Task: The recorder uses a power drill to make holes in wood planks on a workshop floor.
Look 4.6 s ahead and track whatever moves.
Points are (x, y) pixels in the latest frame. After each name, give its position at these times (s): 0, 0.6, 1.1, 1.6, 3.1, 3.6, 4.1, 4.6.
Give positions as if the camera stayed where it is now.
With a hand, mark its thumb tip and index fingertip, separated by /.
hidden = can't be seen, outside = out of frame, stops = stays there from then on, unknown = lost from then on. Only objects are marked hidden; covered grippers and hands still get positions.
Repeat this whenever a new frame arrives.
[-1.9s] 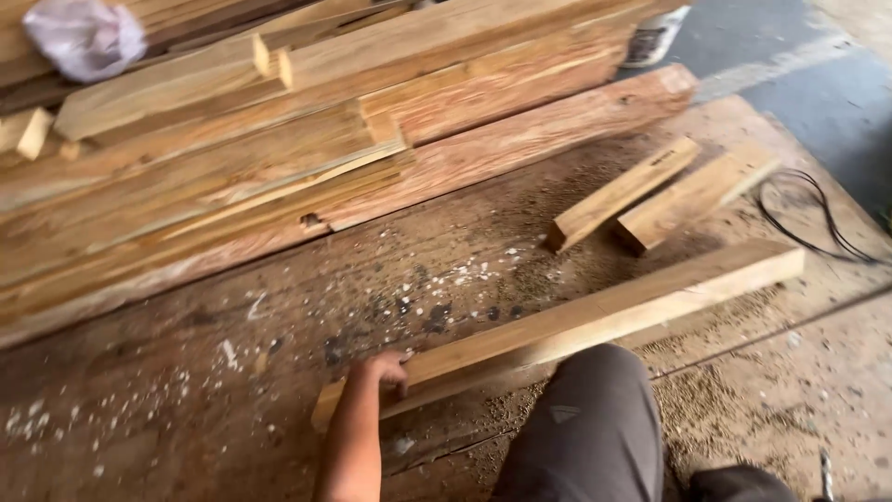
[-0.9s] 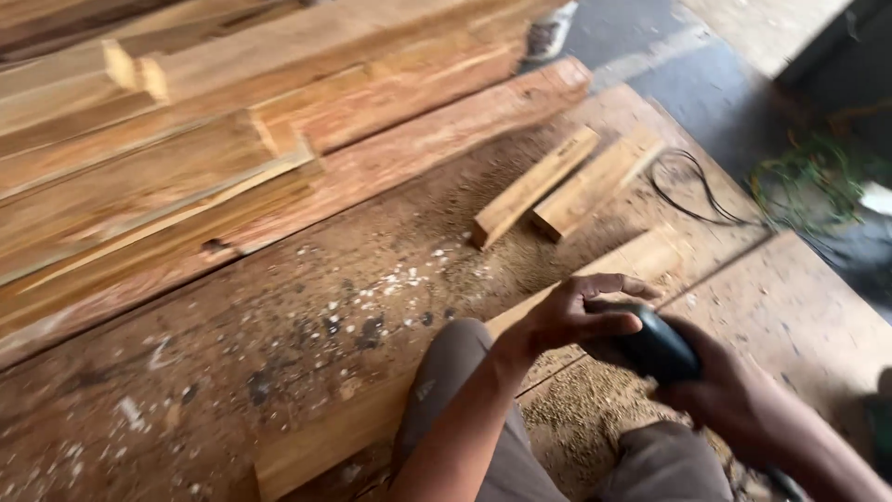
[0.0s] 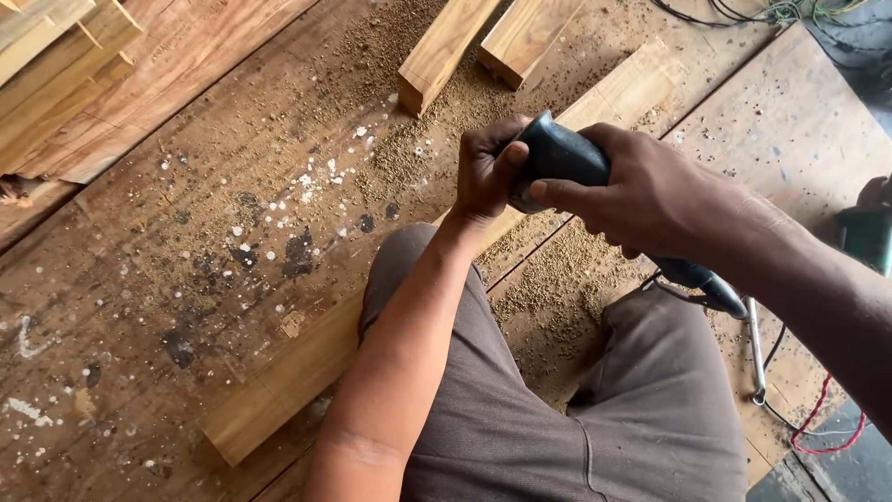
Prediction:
dark corded power drill: (564, 160) (558, 157) (548, 160) (538, 163) (554, 190) (554, 192) stops
left hand: (519, 148)/(545, 145) (517, 144)/(542, 145) (507, 147)/(537, 147) (538, 124)/(561, 132) (563, 141)/(538, 151) (559, 138)/(544, 149) (555, 144)/(548, 150) (554, 146)/(547, 152)
right hand: (536, 194)/(571, 170) (529, 187)/(569, 166) (524, 204)/(563, 166) (580, 210)/(564, 176) (598, 219)/(606, 215) stops

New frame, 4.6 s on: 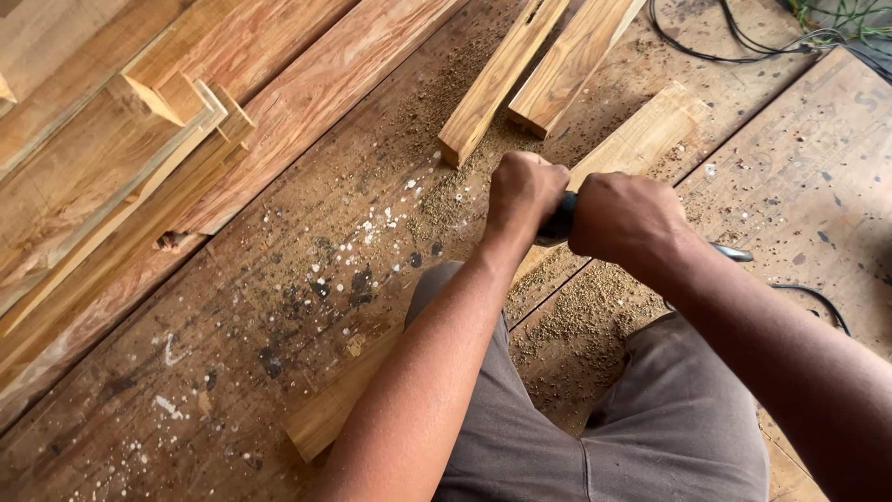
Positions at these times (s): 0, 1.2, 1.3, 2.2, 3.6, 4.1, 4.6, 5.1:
dark corded power drill: (560, 219) (558, 218) (559, 221) (559, 219) (556, 220) (556, 221) (556, 222) (573, 236)
left hand: (554, 177)/(550, 182) (555, 179)/(548, 185) (557, 179)/(548, 186) (557, 178)/(544, 184) (553, 177)/(539, 181) (553, 179)/(547, 185) (550, 176)/(549, 181) (551, 219)/(551, 221)
right hand: (591, 235)/(605, 233) (585, 238)/(600, 234) (584, 236)/(605, 234) (586, 240)/(603, 232) (577, 237)/(598, 230) (584, 238)/(600, 228) (585, 227)/(600, 230) (605, 256)/(609, 246)

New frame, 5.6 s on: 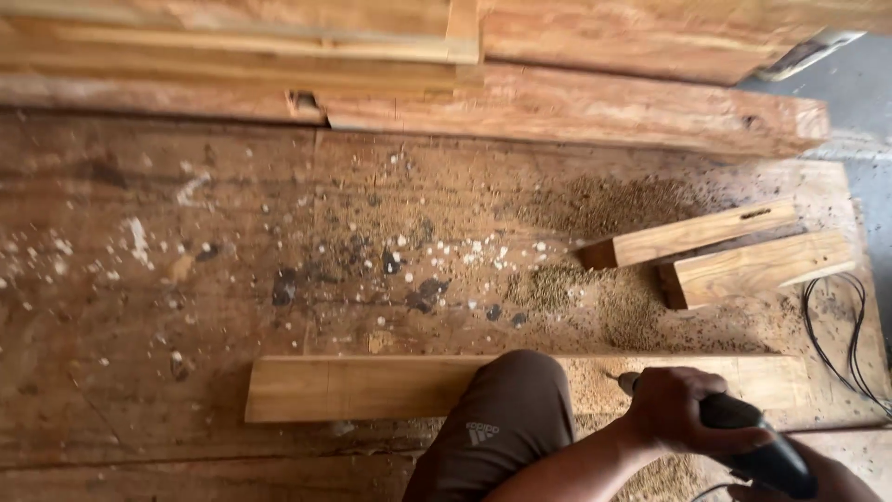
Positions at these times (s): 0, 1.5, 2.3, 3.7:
dark corded power drill: (736, 425) (756, 429) (740, 440) (747, 427)
left hand: (751, 450)/(717, 425) (770, 436)/(721, 411) (745, 432)/(713, 398) (743, 409)/(705, 377)
right hand: (748, 490)/(754, 447) (753, 496)/(774, 469) outside/(791, 460) outside/(817, 457)

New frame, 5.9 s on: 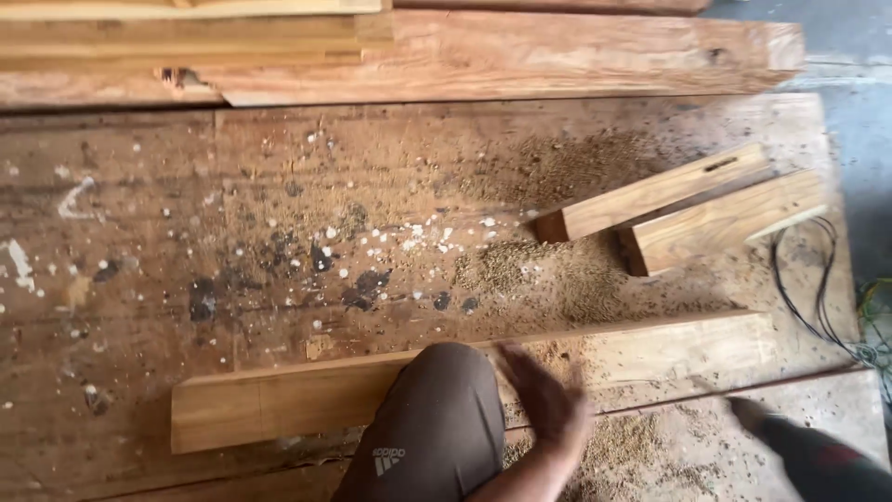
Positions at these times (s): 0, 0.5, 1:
left hand: (589, 373)/(531, 338) outside/(720, 484) (685, 465)/(690, 405)

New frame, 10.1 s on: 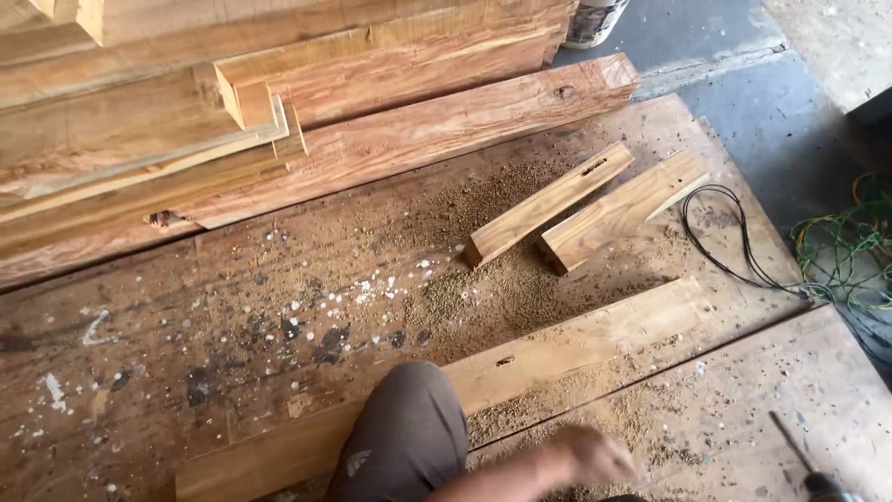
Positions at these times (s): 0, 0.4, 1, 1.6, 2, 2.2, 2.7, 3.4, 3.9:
dark corded power drill: hidden (761, 440) (617, 344) (612, 348) (611, 348) (609, 346) (586, 330) (575, 353) (590, 358)
left hand: (638, 470)/(617, 461) outside (612, 386)/(601, 317) (609, 388)/(602, 319) (610, 391)/(601, 322) (599, 398)/(603, 328) (597, 291)/(601, 314) (580, 324)/(588, 339) (595, 321)/(601, 340)

